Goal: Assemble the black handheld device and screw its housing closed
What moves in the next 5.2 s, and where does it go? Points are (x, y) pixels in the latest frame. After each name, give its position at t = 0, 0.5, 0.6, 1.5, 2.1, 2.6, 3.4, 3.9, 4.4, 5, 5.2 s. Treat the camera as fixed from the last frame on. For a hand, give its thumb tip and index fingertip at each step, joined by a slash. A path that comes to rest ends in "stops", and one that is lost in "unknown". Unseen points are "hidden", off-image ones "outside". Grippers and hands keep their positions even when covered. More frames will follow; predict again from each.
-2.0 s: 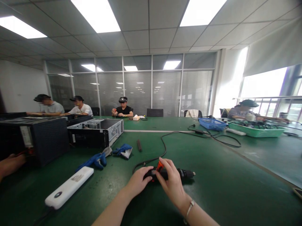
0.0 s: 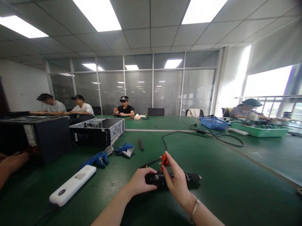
orange and black screwdriver: (164, 162) (165, 162) (165, 160) (166, 158) (167, 157) (167, 157) (168, 157) (166, 156) (163, 157) (166, 160) (167, 160)
right hand: (165, 168)/(165, 153) (165, 167)/(166, 151) (164, 166)/(166, 150) (166, 163)/(167, 148) (166, 163)/(169, 148) (165, 162)/(169, 148) (168, 161)/(169, 148) (164, 161)/(167, 146) (165, 164)/(165, 149) (166, 165)/(168, 151) (166, 167)/(172, 153)

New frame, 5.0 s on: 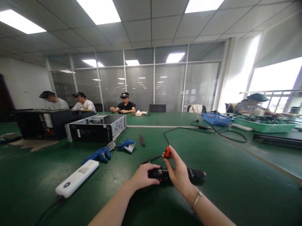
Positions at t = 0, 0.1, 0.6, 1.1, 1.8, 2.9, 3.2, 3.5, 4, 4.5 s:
orange and black screwdriver: (167, 155) (169, 155) (152, 160) (151, 160) (152, 161) (152, 163) (152, 160) stops
left hand: (159, 186)/(161, 168) (160, 186)/(161, 169) (160, 184)/(162, 172) (157, 180)/(160, 175) stops
right hand: (167, 161)/(170, 147) (168, 163)/(173, 148) (154, 165)/(150, 152) stops

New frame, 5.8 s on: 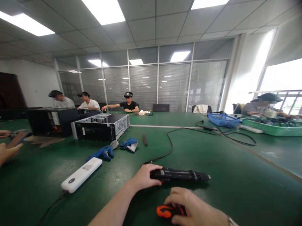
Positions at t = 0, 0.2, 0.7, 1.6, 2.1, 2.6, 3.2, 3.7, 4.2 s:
orange and black screwdriver: (174, 212) (175, 209) (176, 198) stops
black corded handheld device: (177, 176) (179, 174) (179, 174) (228, 164) (264, 172) (264, 171) (264, 170) (263, 173) (263, 176)
black housing cover: (172, 174) (172, 172) (172, 173) (223, 161) (257, 167) (256, 166) (256, 165) (251, 165) (247, 166)
left hand: (161, 187)/(163, 168) (161, 186)/(163, 168) (161, 185)/(163, 167) (165, 185)/(166, 178) (170, 200)/(168, 191) stops
right hand: (177, 225)/(165, 209) outside/(165, 202) (186, 181)/(181, 168) (228, 166)/(230, 165) (258, 170)/(265, 178) (259, 168)/(267, 169) (262, 167)/(268, 168) unknown

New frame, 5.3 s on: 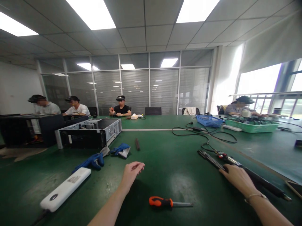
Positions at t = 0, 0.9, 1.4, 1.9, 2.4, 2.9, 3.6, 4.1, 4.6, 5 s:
black corded handheld device: (248, 173) (248, 173) (246, 172) (222, 166) (170, 174) (173, 174) (168, 175) stops
black housing cover: (217, 163) (167, 186) (168, 189) (168, 189) (167, 190) (167, 182) (165, 172) stops
left hand: (145, 164)/(145, 167) (153, 197)/(155, 181) (155, 198)/(157, 184) (155, 199)/(157, 184) (155, 198)/(157, 186) (154, 193)/(156, 176) (151, 175)/(153, 166) stops
right hand: (220, 169)/(223, 171) (183, 192)/(175, 178) (236, 169)/(244, 172) (224, 168)/(222, 166) (178, 178)/(170, 169) (181, 173)/(177, 166) (178, 177)/(173, 169) (177, 176)/(172, 167) (177, 176)/(172, 167) (176, 178)/(170, 169)

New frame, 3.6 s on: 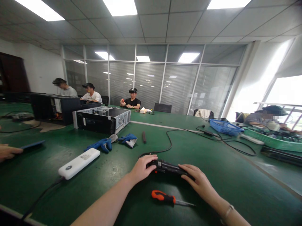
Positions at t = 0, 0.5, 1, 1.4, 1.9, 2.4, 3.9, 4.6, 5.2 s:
orange and black screwdriver: (170, 199) (170, 199) (170, 199) (170, 199) (170, 199) (170, 199) (171, 162) stops
black housing cover: (170, 168) (169, 166) (170, 166) (169, 166) (169, 166) (170, 167) (167, 170) (168, 174) (168, 173)
left hand: (155, 167)/(159, 159) (154, 164)/(159, 158) (154, 163)/(159, 158) (154, 165)/(159, 159) (154, 165)/(158, 158) (155, 167)/(159, 160) (155, 177)/(157, 165) (156, 181)/(159, 169) (158, 180)/(160, 168)
right hand: (183, 175)/(179, 166) (182, 174)/(178, 164) (182, 174)/(178, 164) (181, 175)/(176, 166) (181, 173)/(175, 165) (181, 174)/(176, 166) (174, 161)/(170, 155) (171, 169)/(174, 154) (173, 169)/(173, 153)

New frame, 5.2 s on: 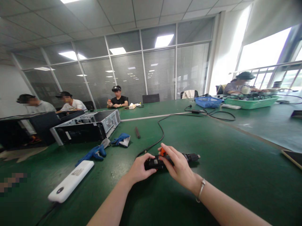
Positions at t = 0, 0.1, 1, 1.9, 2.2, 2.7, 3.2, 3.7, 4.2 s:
orange and black screwdriver: (162, 152) (162, 153) (162, 155) (164, 155) (165, 155) (164, 158) (165, 156) (171, 149) (165, 149)
right hand: (165, 158)/(161, 144) (165, 160)/(162, 144) (164, 162)/(161, 147) (163, 160)/(162, 147) (164, 163)/(165, 146) (163, 163)/(162, 149) (163, 162)/(162, 149) (168, 156)/(176, 140) (162, 157)/(164, 141)

